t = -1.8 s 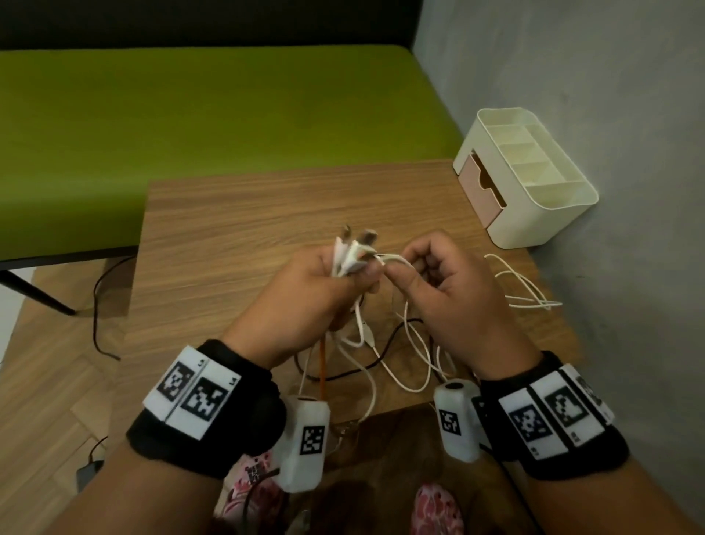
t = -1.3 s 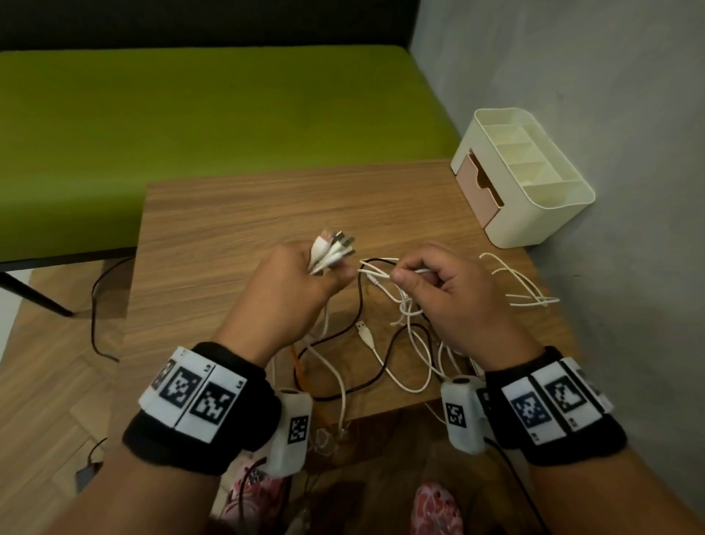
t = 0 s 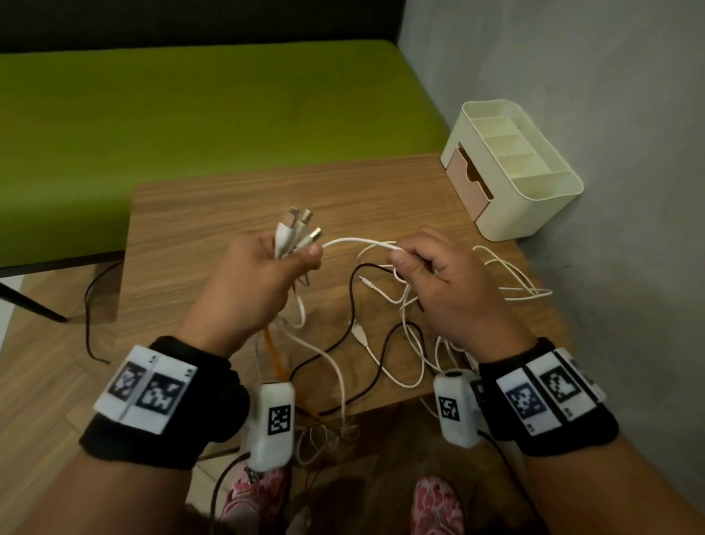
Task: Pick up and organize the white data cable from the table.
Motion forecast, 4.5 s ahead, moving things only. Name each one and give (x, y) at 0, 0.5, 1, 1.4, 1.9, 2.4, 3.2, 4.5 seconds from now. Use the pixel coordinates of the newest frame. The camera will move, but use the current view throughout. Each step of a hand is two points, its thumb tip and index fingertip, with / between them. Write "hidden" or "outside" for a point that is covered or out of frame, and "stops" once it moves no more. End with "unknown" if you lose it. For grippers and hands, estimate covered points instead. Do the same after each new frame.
bundle of white and orange USB cables: (290, 245) (353, 271) (274, 228) (322, 251) (302, 244) (339, 254) (289, 238) (278, 234)
tangle of white cables: (441, 314) (441, 314) (441, 314) (441, 314) (419, 308) (420, 310) (424, 307) (415, 300)
left hand: (317, 243)/(313, 268) (376, 282)/(376, 291) (304, 224)/(307, 249) (346, 253)/(337, 274) (340, 244)/(333, 266) (351, 253)/(359, 240) (313, 239)/(296, 265) (312, 228)/(308, 252)
right hand: (394, 250)/(387, 261) (371, 279)/(361, 280) (389, 258)/(390, 274) (382, 252)/(373, 257) (380, 254)/(380, 246) (377, 256)/(372, 255) (399, 246)/(401, 271) (363, 291)/(354, 263)

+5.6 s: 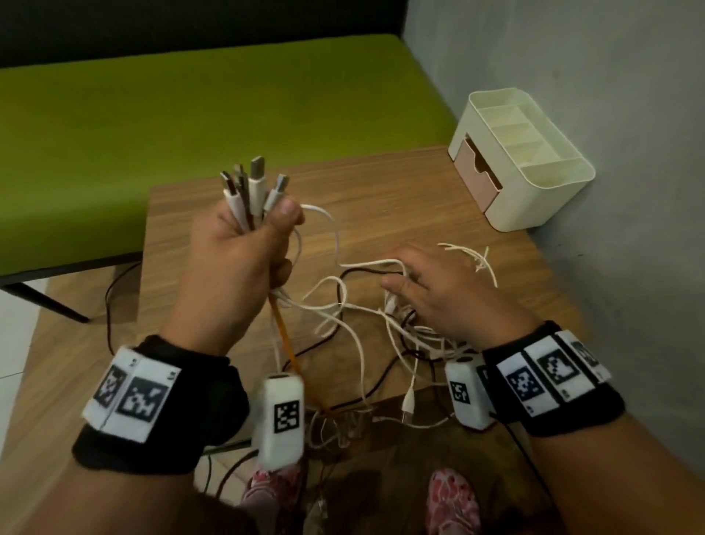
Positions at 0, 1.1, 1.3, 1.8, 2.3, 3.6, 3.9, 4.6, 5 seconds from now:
bundle of white and orange USB cables: (251, 212) (236, 211) (248, 209) (271, 222) (298, 244) (280, 243) (284, 242) (281, 238) (264, 243)
black USB data cable: (382, 377) (382, 377) (382, 377) (382, 377) (382, 377) (382, 377) (381, 320) (376, 343) (376, 343)
tangle of white cables: (424, 314) (426, 335) (426, 335) (434, 310) (408, 243) (404, 229) stops
left hand: (291, 204)/(296, 225) (266, 191)/(271, 187) (283, 191)/(288, 200) (301, 209)/(309, 219) (327, 237)/(325, 251) (304, 230)/(300, 255) (307, 232)/(304, 256) (307, 227)/(304, 251) (293, 228)/(294, 259)
right hand: (381, 274)/(380, 271) (396, 247)/(393, 242) (386, 329)/(379, 325) (397, 400)/(405, 278) (409, 274)/(403, 214) (437, 283)/(448, 286) (462, 270)/(468, 276) (354, 343)/(330, 306) (370, 396)/(351, 371)

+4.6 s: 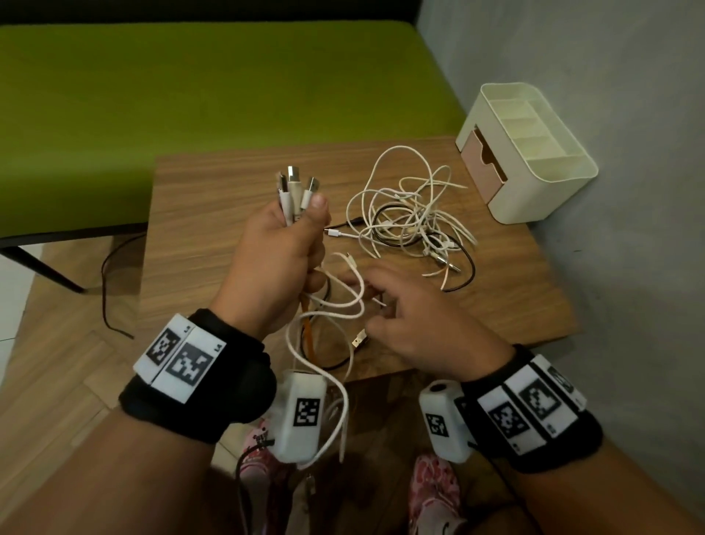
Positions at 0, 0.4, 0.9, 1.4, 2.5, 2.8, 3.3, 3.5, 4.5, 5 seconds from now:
bundle of white and orange USB cables: (294, 207) (278, 210) (310, 224) (325, 245) (332, 225) (363, 220) (363, 207) (353, 201) (381, 231) (346, 204)
white USB data cable: (374, 303) (374, 303) (374, 303) (374, 303) (398, 246) (400, 238) (389, 260) (378, 261) (412, 245) (425, 249)
left hand: (320, 198)/(316, 221) (306, 198)/(306, 227) (323, 213)/(328, 242) (335, 234)/(339, 265) (340, 219)/(351, 240) (374, 217)/(393, 230) (385, 201)/(390, 224) (371, 194)/(376, 217) (410, 245)/(406, 250) (376, 206)/(359, 224)
right hand: (357, 316)/(336, 279) (370, 365)/(354, 342) (384, 346)/(389, 341) (389, 340)/(380, 334) (398, 247)/(392, 237) (398, 243)/(398, 231) (383, 268)/(393, 260) (376, 272)/(380, 266) (404, 245)/(405, 252) (425, 243)/(421, 251)

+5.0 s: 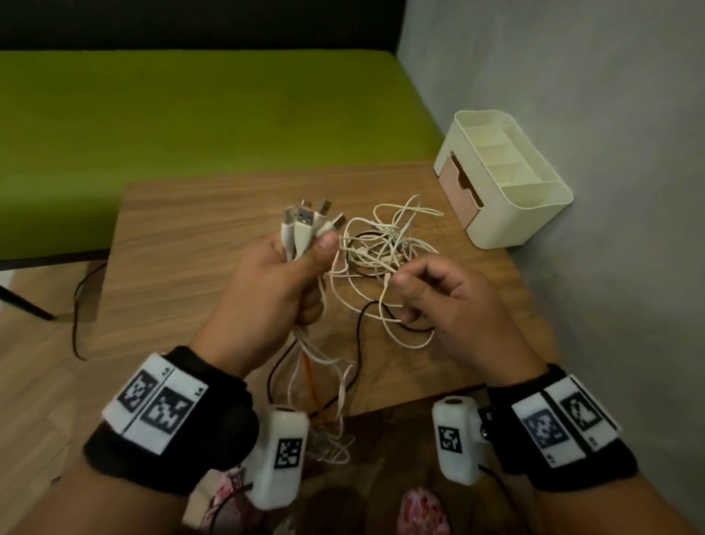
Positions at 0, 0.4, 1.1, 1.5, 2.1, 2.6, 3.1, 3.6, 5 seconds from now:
bundle of white and orange USB cables: (302, 239) (321, 267) (282, 254) (339, 275) (297, 250) (343, 263) (281, 245) (302, 241) (259, 216)
white USB data cable: (384, 289) (367, 300) (374, 261) (373, 282) (370, 261) (379, 267) (350, 228) (359, 250) (359, 223)
left hand: (334, 241)/(316, 260) (340, 271)/(328, 290) (306, 263)/(302, 273) (366, 282)/(359, 296) (328, 255)/(322, 267) (372, 268)/(370, 282) (304, 244)/(298, 270) (320, 237)/(327, 237) (297, 210)/(305, 236)
right hand: (392, 277)/(388, 286) (373, 296)/(377, 306) (391, 265)/(387, 277) (361, 282)/(365, 293) (387, 272)/(381, 266) (375, 268)/(370, 270) (378, 258)/(371, 270) (403, 245)/(392, 265) (375, 259)/(368, 259)

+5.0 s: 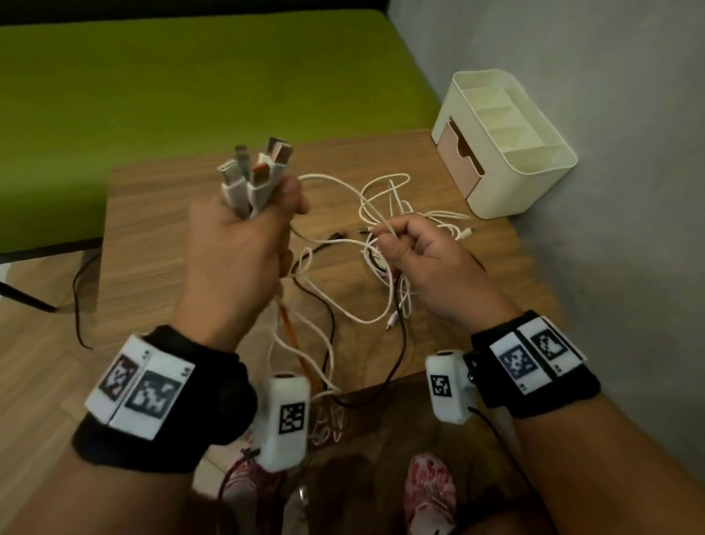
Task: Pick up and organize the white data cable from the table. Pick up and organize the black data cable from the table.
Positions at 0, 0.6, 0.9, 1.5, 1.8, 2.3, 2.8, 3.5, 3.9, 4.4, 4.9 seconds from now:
bundle of white and orange USB cables: (253, 193) (339, 234) (273, 212) (289, 214) (284, 209) (290, 218) (279, 228) (275, 241) (286, 232) (297, 226) (339, 251)
white USB data cable: (358, 196) (362, 282) (361, 190) (362, 217) (401, 267) (383, 356) (341, 358) (320, 361) (324, 344) (334, 332) hidden
black USB data cable: (394, 367) (394, 367) (394, 367) (394, 367) (394, 367) (394, 367) (394, 367) (346, 345) (352, 326) (361, 314) (379, 319)
left hand: (293, 185)/(303, 211) (353, 239)/(357, 248) (305, 210)/(311, 238) (328, 211)/(343, 187) (321, 204)/(337, 201) (324, 214)/(329, 245) (317, 204)/(301, 249) (281, 225)/(292, 260) (294, 231)/(315, 246) (323, 221)/(328, 238) (366, 265)/(363, 272)
right hand: (376, 234)/(369, 233) (378, 227)/(370, 236) (409, 205)/(399, 222) (387, 229)/(372, 229) (420, 277)/(410, 282) (406, 376)/(424, 383) (311, 367)/(327, 383) (328, 324)/(341, 314) (348, 279)/(355, 282) (353, 291)/(360, 291) (376, 229)/(375, 262)

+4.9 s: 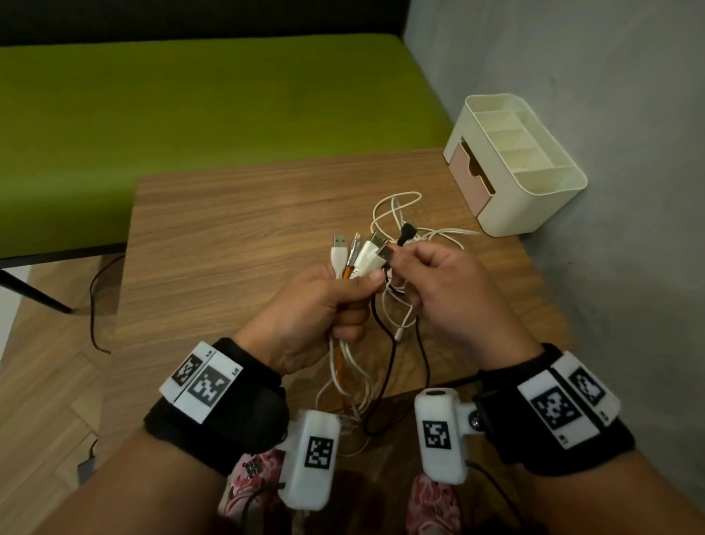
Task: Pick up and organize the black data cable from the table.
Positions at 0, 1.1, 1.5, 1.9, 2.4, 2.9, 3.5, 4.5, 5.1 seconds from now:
bundle of white and orange USB cables: (354, 265) (292, 222) (273, 214) (352, 253) (314, 233) (356, 252) (357, 256) (324, 243) (324, 238)
black USB data cable: (391, 331) (356, 330) (367, 288) (358, 303) (368, 254) (383, 260) (383, 267) (375, 259) (383, 265)
left hand: (379, 279)/(376, 286) (303, 211)/(319, 235) (281, 186)/(291, 231) (388, 278)/(372, 280) (339, 248)/(335, 251) (380, 267)/(376, 280) (378, 274)/(369, 285) (345, 254)/(343, 261) (367, 251)/(350, 256)
right hand: (390, 245)/(387, 276) (336, 340)/(354, 348) (395, 280)/(404, 297) (390, 259)/(388, 275) (390, 277)/(389, 287) (387, 274)/(385, 280) (388, 271)/(384, 277) (410, 262)/(398, 263) (417, 256)/(412, 268)

